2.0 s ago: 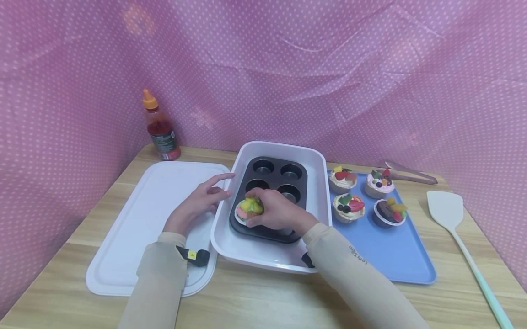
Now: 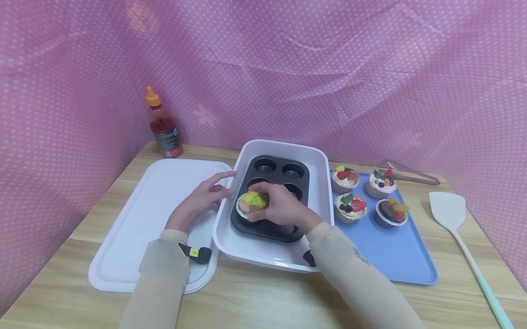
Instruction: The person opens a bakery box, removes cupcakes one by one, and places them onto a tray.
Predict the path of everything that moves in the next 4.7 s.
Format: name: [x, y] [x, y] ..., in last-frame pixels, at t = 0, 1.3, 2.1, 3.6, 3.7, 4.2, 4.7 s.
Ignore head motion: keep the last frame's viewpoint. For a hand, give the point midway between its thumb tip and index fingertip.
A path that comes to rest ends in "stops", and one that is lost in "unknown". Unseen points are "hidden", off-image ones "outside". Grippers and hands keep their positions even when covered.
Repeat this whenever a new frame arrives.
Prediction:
cupcake with yellow-green and pink fruit topping: [252, 205] [275, 185] [305, 189] [359, 219] [360, 222] [363, 236] [364, 243]
right hand: [244, 204] [269, 186] [299, 189] [353, 215] [354, 218] [356, 232] [358, 240]

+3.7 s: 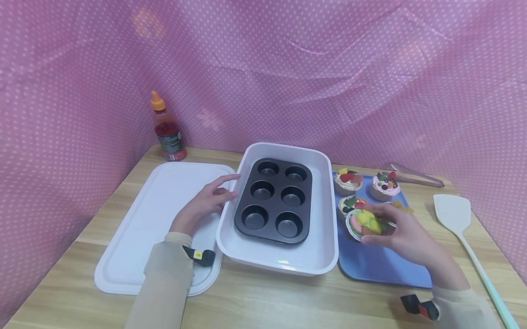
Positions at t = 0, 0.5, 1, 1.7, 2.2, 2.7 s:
cupcake with yellow-green and pink fruit topping: [364, 225] [367, 239] [368, 246] stops
right hand: [358, 221] [359, 235] [361, 242] [361, 242] [361, 242] [364, 228]

